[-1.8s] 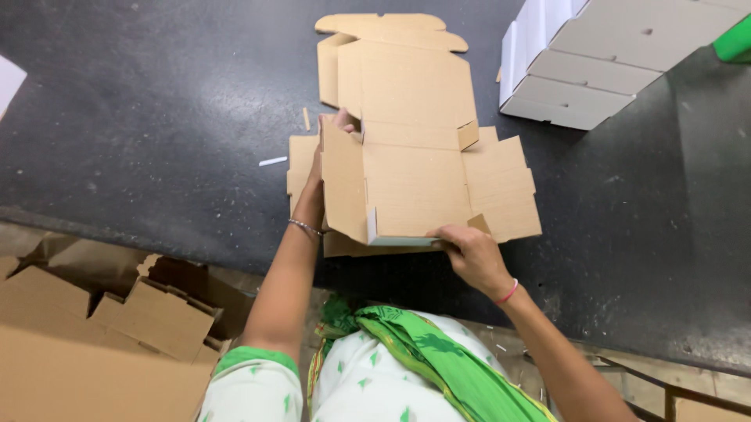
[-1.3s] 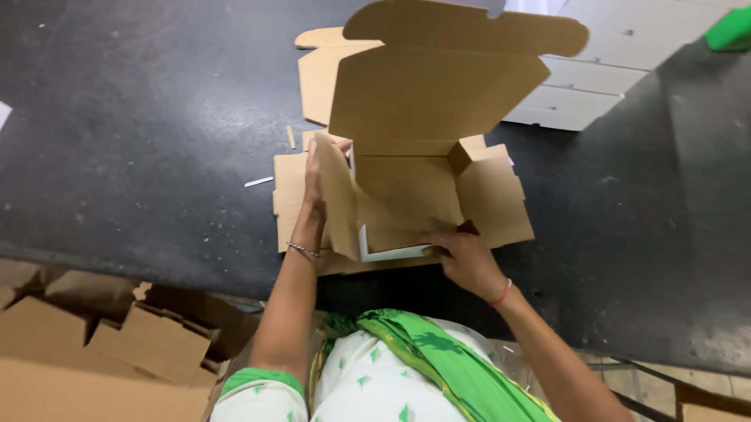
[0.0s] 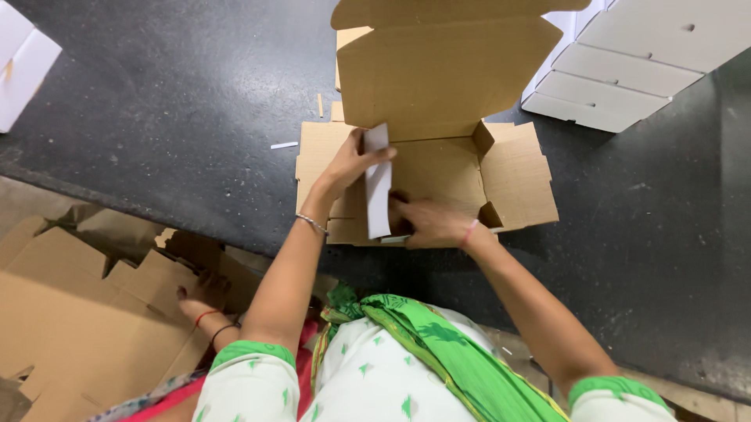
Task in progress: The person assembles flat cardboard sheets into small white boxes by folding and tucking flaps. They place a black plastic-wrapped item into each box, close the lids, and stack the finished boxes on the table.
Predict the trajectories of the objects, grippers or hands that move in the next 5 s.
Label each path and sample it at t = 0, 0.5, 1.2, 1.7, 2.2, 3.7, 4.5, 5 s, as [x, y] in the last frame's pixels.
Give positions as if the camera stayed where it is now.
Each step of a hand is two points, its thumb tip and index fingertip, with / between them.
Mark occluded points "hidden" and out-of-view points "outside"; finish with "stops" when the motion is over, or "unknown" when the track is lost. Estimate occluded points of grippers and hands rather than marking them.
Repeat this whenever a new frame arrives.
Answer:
white folding cardboard box: [432, 173] [431, 176] [455, 153] [449, 152] [386, 148] [421, 151] stops
left hand: [390, 153]/[376, 130] [389, 153]/[369, 124] [430, 207]/[434, 192] [413, 208]/[417, 204] [411, 189]/[391, 185] [405, 228]/[404, 228] [429, 217]/[420, 201] [424, 207]/[418, 204]
right hand: [408, 241]/[397, 206] [410, 246]/[425, 212] [435, 219]/[439, 201] [423, 224]/[431, 210] [494, 189]/[472, 170] [474, 221]/[469, 217] [442, 218]/[439, 190] [426, 212]/[432, 201]

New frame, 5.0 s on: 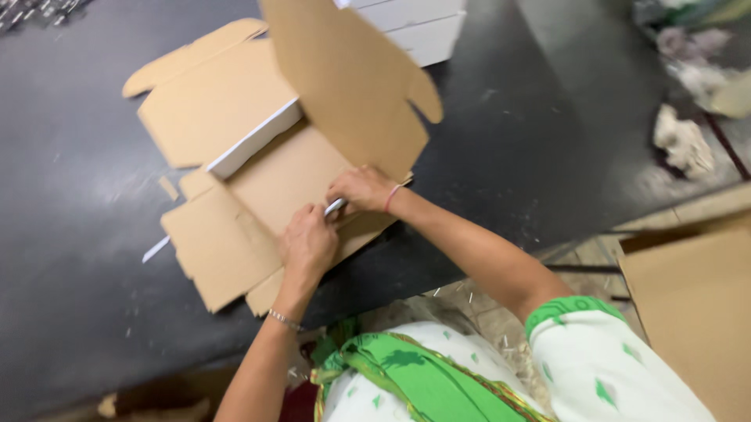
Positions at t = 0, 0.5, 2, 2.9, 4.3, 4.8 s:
white folding cardboard box: [293, 164] [375, 197] [527, 161] [501, 146] [536, 102] [536, 94]
black plastic-wrapped round item: hidden hidden outside [494, 170] hidden hidden
left hand: [330, 217]/[325, 217] [407, 224]/[399, 219] [472, 167]/[466, 136] [457, 44]/[454, 19] [493, 69]/[475, 26] [484, 23]/[480, 23]
right hand: [339, 217]/[338, 204] [424, 231]/[410, 214] outside [600, 77]/[620, 66] [612, 80]/[627, 51] [643, 59]/[639, 52]

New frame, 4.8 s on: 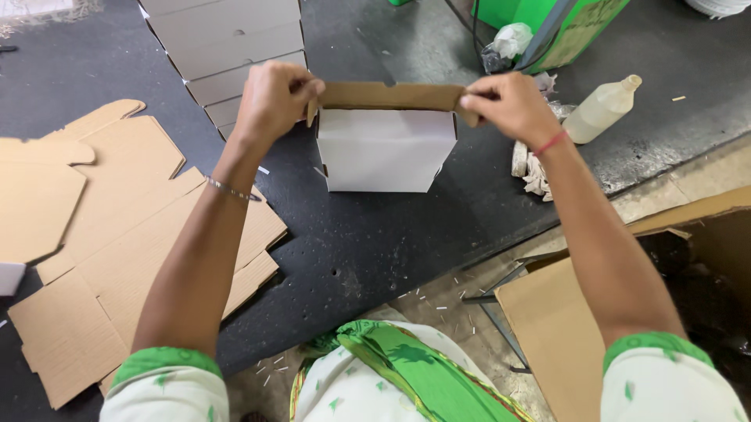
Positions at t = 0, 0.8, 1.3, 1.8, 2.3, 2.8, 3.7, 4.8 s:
left hand: [318, 87]/[318, 87] [321, 88]/[316, 88] [323, 84]/[319, 90] [324, 92]/[319, 95] [329, 161]/[324, 83] [319, 153]/[323, 92] [310, 137]/[305, 112] [309, 104]/[307, 93]
right hand: [466, 104]/[467, 99] [451, 111]/[454, 100] [454, 118]/[460, 102] [456, 122]/[460, 107] [458, 121]/[462, 108] [456, 120]/[462, 108] [449, 129]/[453, 118] [440, 123]/[444, 110]

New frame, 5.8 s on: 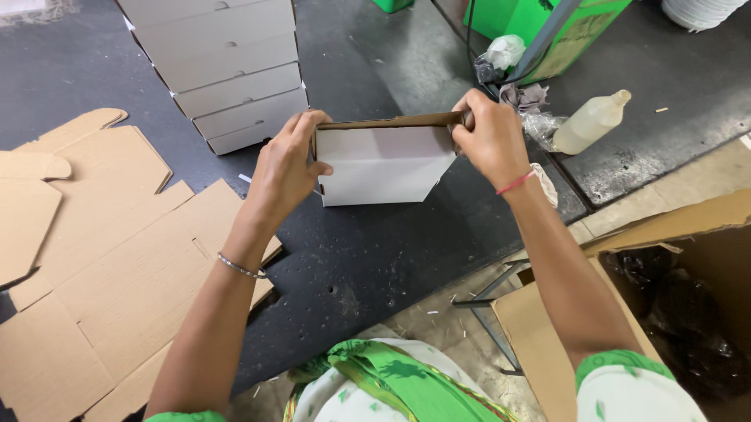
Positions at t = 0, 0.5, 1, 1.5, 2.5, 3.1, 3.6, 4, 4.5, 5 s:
white folding cardboard box: [381, 161] [386, 164] [390, 167] [395, 161] [394, 162] [394, 159] [392, 164] [387, 165] [379, 163] [365, 161]
left hand: [329, 170]/[324, 120] [336, 174]/[328, 125] [338, 177]/[332, 130] [340, 176]/[336, 124] [340, 175]/[334, 124] [341, 171]/[337, 119] [341, 172]/[334, 122] [334, 170]/[324, 126] [314, 162]/[309, 151] [266, 200]/[271, 201]
right hand: [455, 127]/[457, 117] [465, 144]/[472, 130] [474, 140]/[479, 134] [477, 115]/[480, 119] [475, 136]/[483, 130] [477, 121]/[479, 129] [470, 138]/[478, 145] [454, 163]/[466, 120] [444, 157]/[447, 148] [426, 196]/[435, 172]

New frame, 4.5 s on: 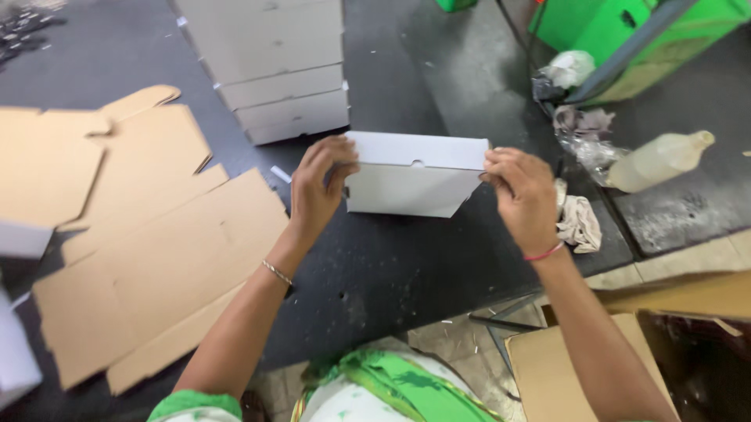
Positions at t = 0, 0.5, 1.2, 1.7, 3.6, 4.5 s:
white folding cardboard box: [413, 173] [401, 165] [381, 186] [393, 214] hidden hidden
bunch of flat cardboard sheets: [158, 258] [158, 258] [158, 258] [158, 258] [158, 258] [198, 259]
left hand: [348, 164]/[344, 153] [298, 191]/[304, 191] [293, 163]/[320, 139] [342, 257]/[309, 199] unknown
right hand: [484, 177]/[488, 168] [458, 210]/[472, 187] [466, 274]/[457, 268] [463, 226]/[450, 186] outside [326, 197]/[320, 192]

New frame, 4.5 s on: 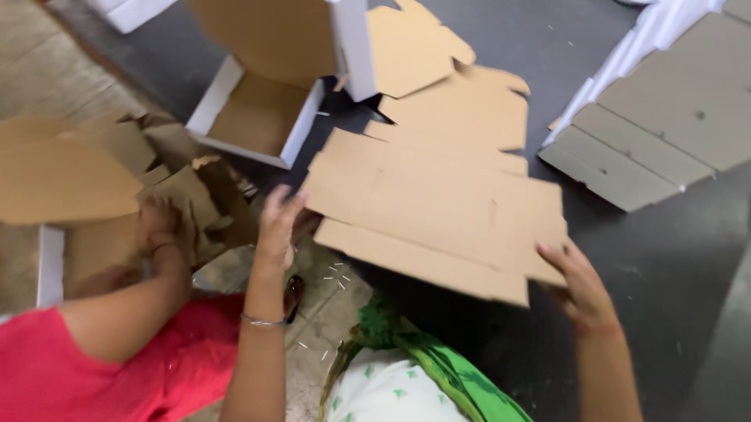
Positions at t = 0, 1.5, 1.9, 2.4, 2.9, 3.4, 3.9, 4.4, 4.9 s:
bunch of flat cardboard sheets: [434, 199] [241, 133] [179, 153] [105, 208] [105, 208] [105, 208] hidden hidden hidden
open white cardboard box: [258, 108] [258, 108] [258, 108] [258, 108] [258, 108] [350, 166] [417, 225] [608, 353] [631, 347]
open white cardboard box: [94, 252] [94, 252] [94, 252] [94, 252] [94, 252] [370, 145] [415, 207] [732, 363] outside
left hand: [303, 197]/[292, 183] [225, 243]/[223, 236] [162, 211]/[167, 204] [337, 103]/[335, 98] [430, 179]/[425, 173] [343, 317]/[347, 311] [339, 379]/[344, 374] [350, 354]/[358, 333] [550, 390]/[599, 371]
right hand: [539, 246]/[533, 235] [415, 227]/[400, 221] [441, 263]/[428, 256] [403, 284]/[395, 277] [406, 321]/[399, 311] [356, 231]/[373, 201] [436, 304]/[439, 299] outside outside

